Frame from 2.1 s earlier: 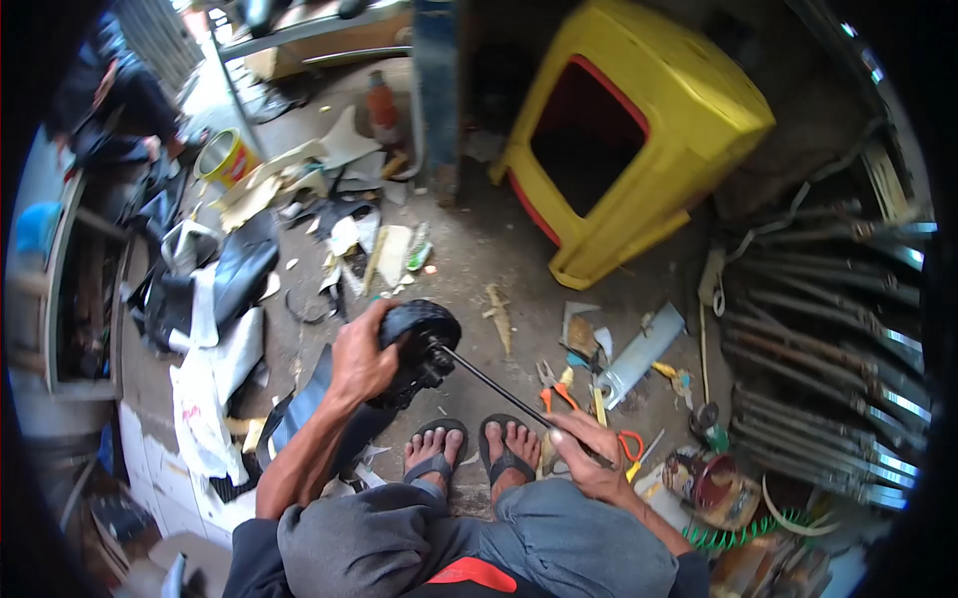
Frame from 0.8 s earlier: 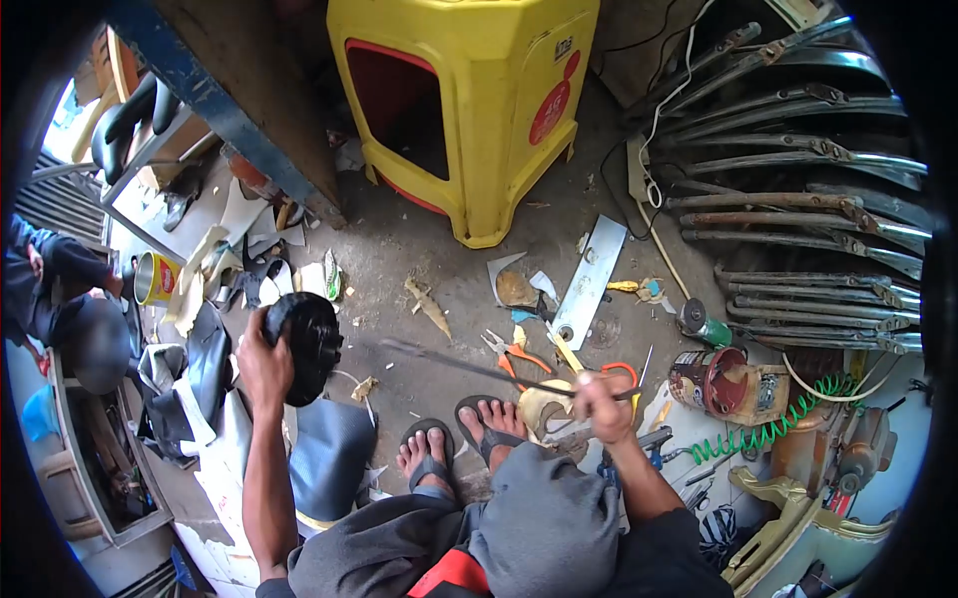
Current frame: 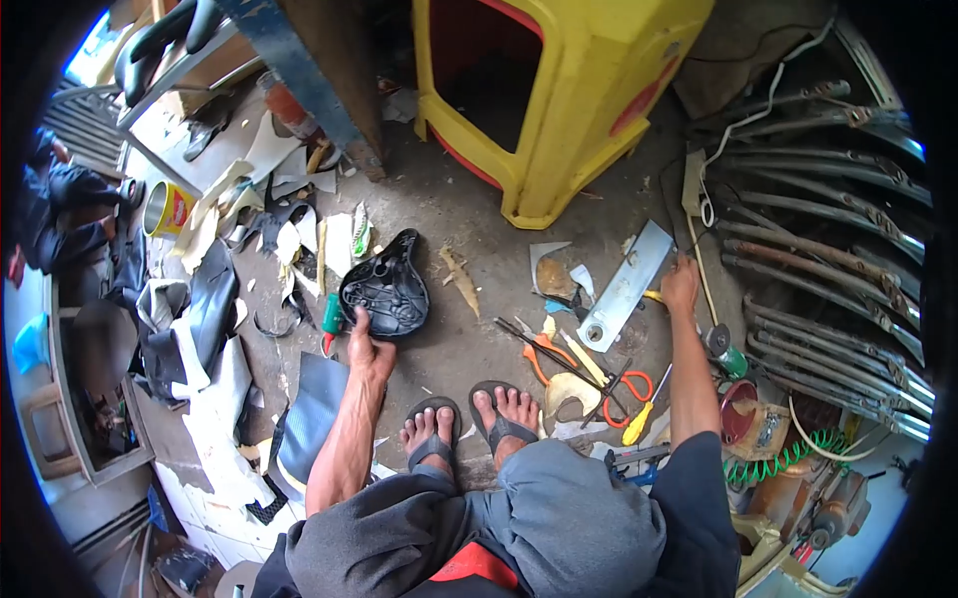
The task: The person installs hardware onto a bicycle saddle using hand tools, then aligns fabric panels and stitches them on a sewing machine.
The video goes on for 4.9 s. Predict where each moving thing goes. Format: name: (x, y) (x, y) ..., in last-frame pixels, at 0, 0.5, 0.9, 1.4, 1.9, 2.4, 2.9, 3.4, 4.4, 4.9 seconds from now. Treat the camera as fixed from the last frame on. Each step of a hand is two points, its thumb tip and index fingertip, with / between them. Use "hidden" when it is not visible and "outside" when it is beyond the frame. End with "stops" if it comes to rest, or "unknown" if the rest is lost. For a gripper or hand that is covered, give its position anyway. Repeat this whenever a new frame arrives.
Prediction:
black T-handle socket wrench: (554, 356) (554, 356) (554, 356) (544, 349) (552, 352) (517, 371) (508, 372) (509, 374) (518, 367) (512, 375)
small silver nut: hidden hidden hidden (434, 350) (446, 350) (438, 346) (436, 353) (436, 353) (476, 330) (465, 337)
left hand: (358, 305)/(369, 297) (373, 343)/(366, 336) (468, 349)/(477, 348) (423, 347)/(433, 340) (437, 348)/(445, 342) (425, 338)/(430, 326) (426, 351)/(426, 338) (431, 364)/(431, 355) (377, 344)/(379, 345) (382, 320)/(370, 323)
right hand: (672, 266)/(678, 254) (673, 263)/(680, 255) (480, 364)/(483, 346) (533, 360)/(538, 340) (552, 364)/(553, 344) (528, 383)/(500, 356) (516, 384)/(489, 357) (516, 385)/(489, 358) (516, 379)/(500, 349) (511, 384)/(493, 355)

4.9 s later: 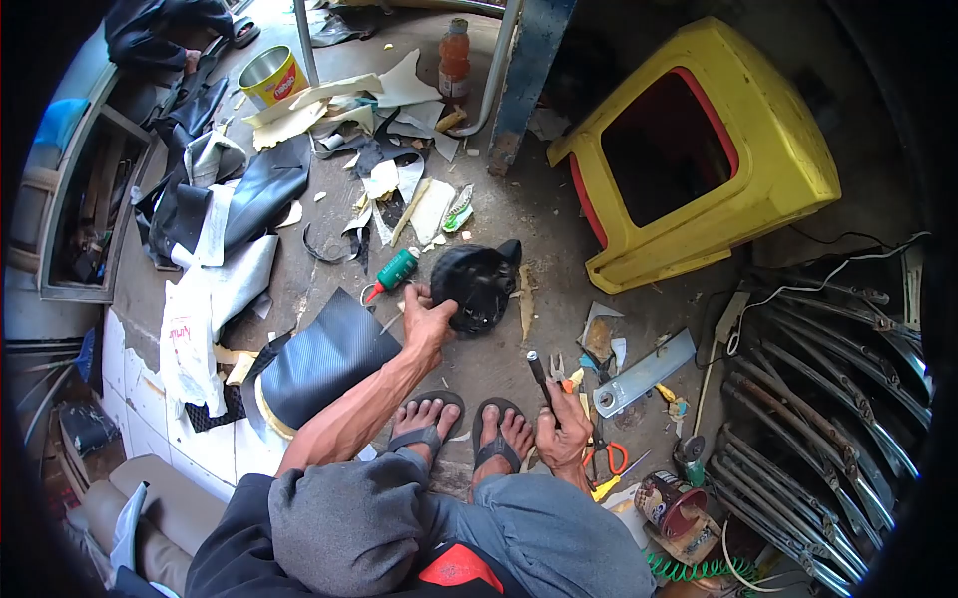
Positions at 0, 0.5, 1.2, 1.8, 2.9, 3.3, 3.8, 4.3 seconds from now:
black bicycle saddle: (474, 286) (499, 268) (494, 266) (489, 266) (475, 259) stops
black T-handle socket wrench: (549, 404) (545, 381) (525, 374) (513, 376) (539, 392) (554, 400) (534, 400) (522, 397)
small silver nut: (531, 354) (518, 332) (496, 319) hidden hidden hidden hidden hidden
left hand: (452, 301)/(435, 298) (469, 282)/(461, 251) (471, 290)/(454, 245) (468, 303)/(450, 256) (449, 266)/(440, 265) (416, 331)/(405, 316) (452, 409)/(435, 400) (473, 357)/(477, 349)
right hand: (551, 411)/(551, 380) (553, 398)/(550, 367) (530, 391)/(526, 360) (515, 391)/(514, 361) (528, 397)/(534, 377) (543, 387)/(543, 367) (523, 397)/(525, 381) (513, 395)/(514, 381)

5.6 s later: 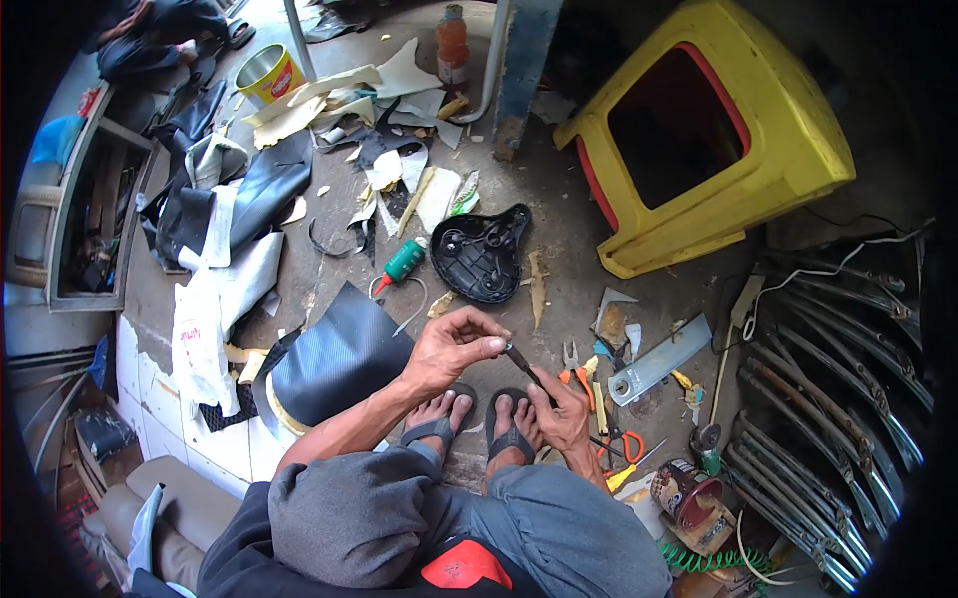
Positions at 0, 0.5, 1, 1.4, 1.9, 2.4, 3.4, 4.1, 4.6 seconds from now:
black T-handle socket wrench: (548, 395) (558, 373) (686, 270) (842, 141) (772, 206) (775, 217) (778, 231) (772, 396) (599, 364)
short metal socket bit: hidden hidden hidden hidden hidden hidden hidden (793, 303) (642, 233)
left hand: (500, 342)/(498, 333) (531, 321)/(529, 312) (747, 172)/(726, 157) unknown
right hand: (532, 387)/(533, 365) (543, 368)/(547, 342) (676, 263)/(678, 226) (797, 148)/(783, 107) unknown

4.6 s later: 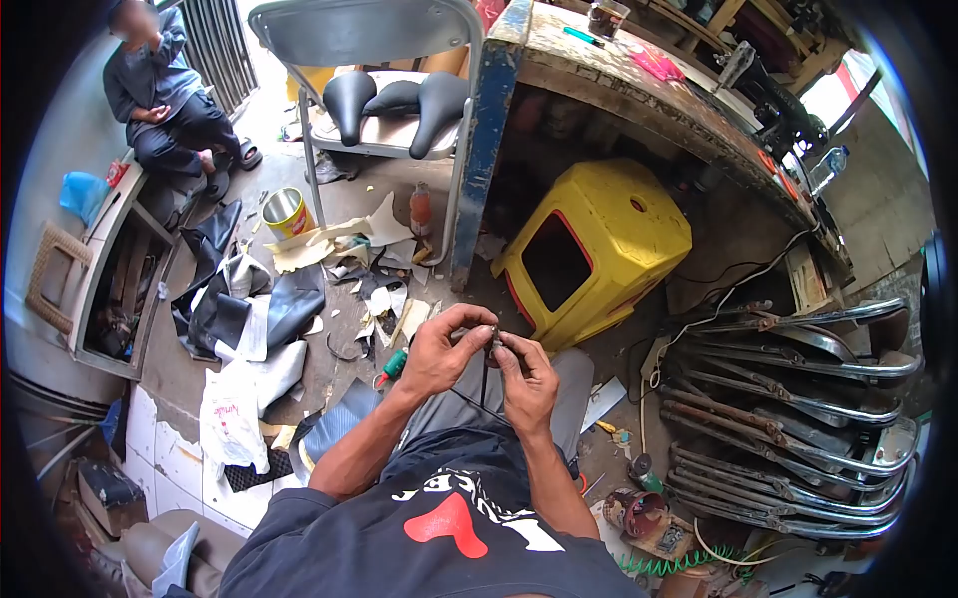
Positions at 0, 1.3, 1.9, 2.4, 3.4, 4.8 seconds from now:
black T-handle socket wrench: (485, 377) (492, 366) (496, 369) (502, 377) (521, 386) (515, 404)
short metal socket bit: (495, 339) (463, 330) hidden hidden hidden hidden
left hand: (486, 331)/(489, 320) (428, 325)/(435, 315) (432, 329)/(436, 313) (436, 347)/(441, 330) (412, 333)/(411, 337) (468, 323)/(464, 324)
right hand: (500, 351)/(502, 336) (490, 374)/(486, 350) (498, 378)/(494, 355) (507, 388)/(502, 365) (523, 393)/(521, 380) (515, 407)/(516, 398)

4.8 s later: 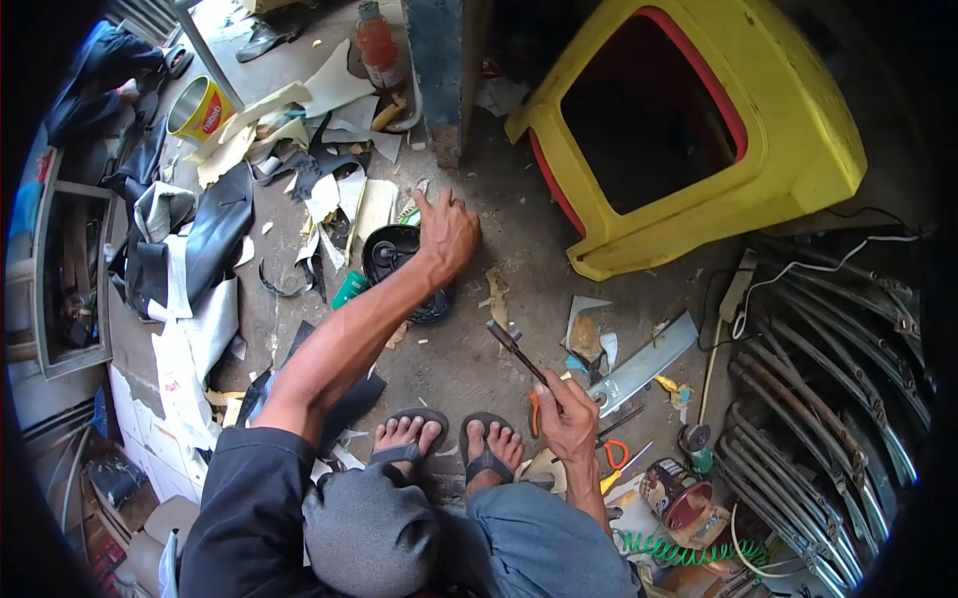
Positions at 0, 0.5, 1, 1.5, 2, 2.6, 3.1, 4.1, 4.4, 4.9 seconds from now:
black T-handle socket wrench: (542, 380) (551, 366) (476, 400) (433, 392) (420, 402) (448, 433) (448, 432) (437, 433) (431, 404) (438, 368)
short metal socket bit: hidden hidden hidden hidden (543, 389) (506, 400) (496, 402) (496, 399) (594, 388) (599, 399)
left hand: (466, 222)/(462, 222) (506, 311)/(503, 300) (523, 400)/(516, 395) (489, 406)/(485, 400) (479, 401)/(463, 393) (497, 421)/(493, 409) (491, 402)/(477, 406) (482, 397)/(476, 410) (490, 382)/(471, 387) (487, 347)/(466, 341)
right hand: (543, 387)/(545, 369) (542, 383)/(551, 363) (555, 397)/(559, 360) (547, 416)/(545, 401) (555, 402)/(557, 393) (505, 418)/(499, 396) (503, 418)/(505, 401) (496, 413)/(494, 392) (587, 389)/(595, 379) (529, 414)/(559, 388)

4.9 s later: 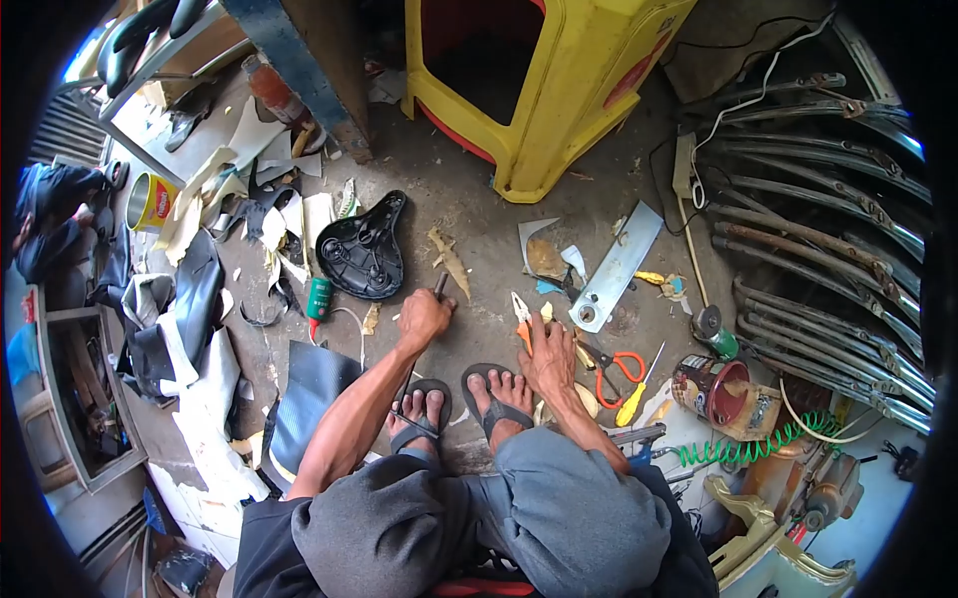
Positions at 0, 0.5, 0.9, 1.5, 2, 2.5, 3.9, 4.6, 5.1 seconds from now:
black T-handle socket wrench: (419, 338) (414, 342) (415, 354) (414, 334) (416, 342) (401, 348) (393, 358) (393, 362) (398, 366)
orange-handled pliers: (525, 324) (525, 324) (525, 324) (525, 324) (525, 324) (525, 324) (481, 334) (468, 331) (469, 337)
left hand: (456, 302)/(437, 305) (446, 306)/(426, 312) (452, 314)/(436, 321) (449, 316)/(435, 323) (447, 320)/(435, 329) (432, 315)/(426, 326) (409, 317)/(413, 334) (428, 324)/(429, 329) (431, 326)/(439, 332)
right hand: (521, 351)/(538, 315) (594, 306)/(603, 296) (617, 295)/(619, 295) (752, 167)/(741, 153) (669, 109)/(665, 86) (521, 345)/(544, 315) (490, 324)/(479, 324) (471, 335)/(475, 307) (467, 323)/(467, 302)

